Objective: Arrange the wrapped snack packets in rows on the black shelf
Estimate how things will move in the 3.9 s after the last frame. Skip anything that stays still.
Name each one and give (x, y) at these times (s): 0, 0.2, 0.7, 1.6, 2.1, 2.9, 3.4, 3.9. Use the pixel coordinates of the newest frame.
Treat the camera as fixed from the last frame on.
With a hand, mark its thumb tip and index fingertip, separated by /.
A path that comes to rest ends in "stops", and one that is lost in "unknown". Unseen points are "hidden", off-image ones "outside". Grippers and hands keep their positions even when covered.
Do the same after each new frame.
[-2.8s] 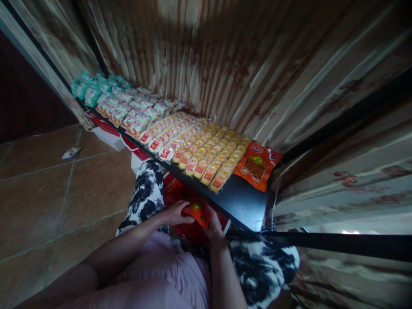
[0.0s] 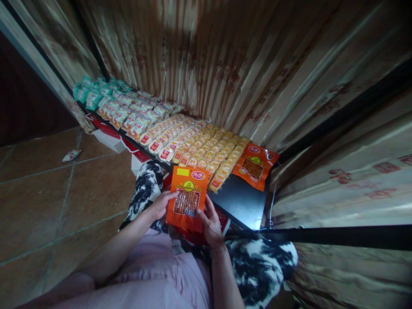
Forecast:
orange snack packet: (187, 199) (188, 200) (190, 202) (193, 207) (192, 208) (186, 206) (181, 199) (196, 199)
left hand: (181, 193)/(184, 193) (179, 189)/(184, 190) (180, 187)/(186, 189) (182, 192)/(178, 192) (183, 198)/(182, 198) (193, 214)/(183, 196) unknown
right hand: (200, 209)/(204, 193) (201, 209)/(199, 199) (203, 211)/(199, 202) (204, 217)/(199, 208) (199, 218)/(194, 208) (186, 224)/(184, 209) (191, 219)/(188, 205) (205, 214)/(203, 205)

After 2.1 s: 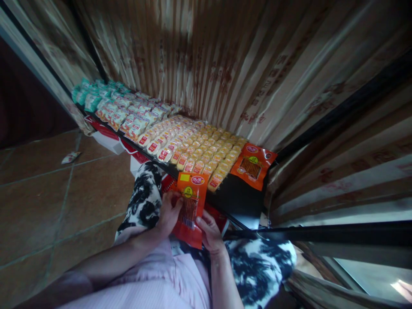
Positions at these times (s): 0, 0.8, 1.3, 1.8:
orange snack packet: (189, 209) (184, 206) (179, 199) (193, 199)
left hand: (180, 198)/(180, 198) (190, 214)/(181, 197) unknown
right hand: (197, 218)/(192, 208) (184, 225)/(181, 210) (188, 219)/(186, 205) (203, 214)/(201, 205)

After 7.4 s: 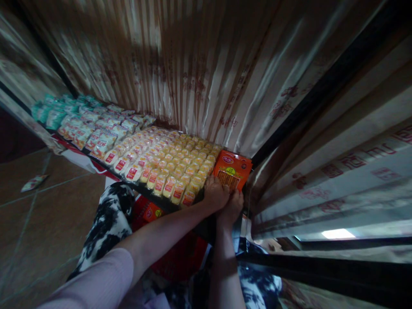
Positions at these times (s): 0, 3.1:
orange snack packet: (230, 174) (224, 181)
left hand: (225, 186)/(223, 180) (211, 228)/(218, 220)
right hand: (228, 194)/(233, 188) (206, 232)/(210, 221)

